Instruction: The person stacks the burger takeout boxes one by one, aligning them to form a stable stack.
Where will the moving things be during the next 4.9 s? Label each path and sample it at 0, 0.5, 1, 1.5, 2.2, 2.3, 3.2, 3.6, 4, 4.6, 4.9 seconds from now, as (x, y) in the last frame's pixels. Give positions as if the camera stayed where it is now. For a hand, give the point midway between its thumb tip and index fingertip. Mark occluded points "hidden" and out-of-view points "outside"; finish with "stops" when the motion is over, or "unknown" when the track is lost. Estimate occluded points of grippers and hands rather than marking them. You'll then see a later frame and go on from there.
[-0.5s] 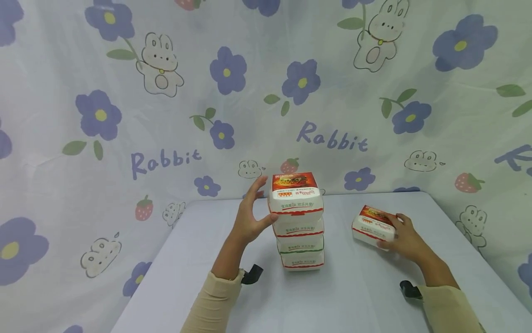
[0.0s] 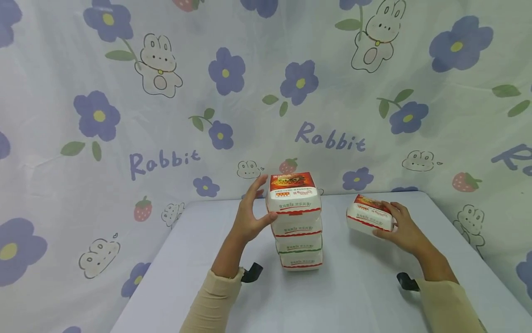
red and white burger box: (370, 216) (363, 199) (354, 183) (347, 167) (327, 156) (323, 159) (297, 165) (295, 168) (294, 169) (292, 173) (292, 173)
left hand: (262, 194) (261, 195) (264, 192) (267, 188) (266, 184) (265, 183) (261, 177) (262, 178) (262, 178) (261, 182) (259, 183)
right hand: (370, 217) (365, 200) (357, 183) (350, 165) (330, 154) (325, 155) (301, 161) (300, 164) (299, 169) stops

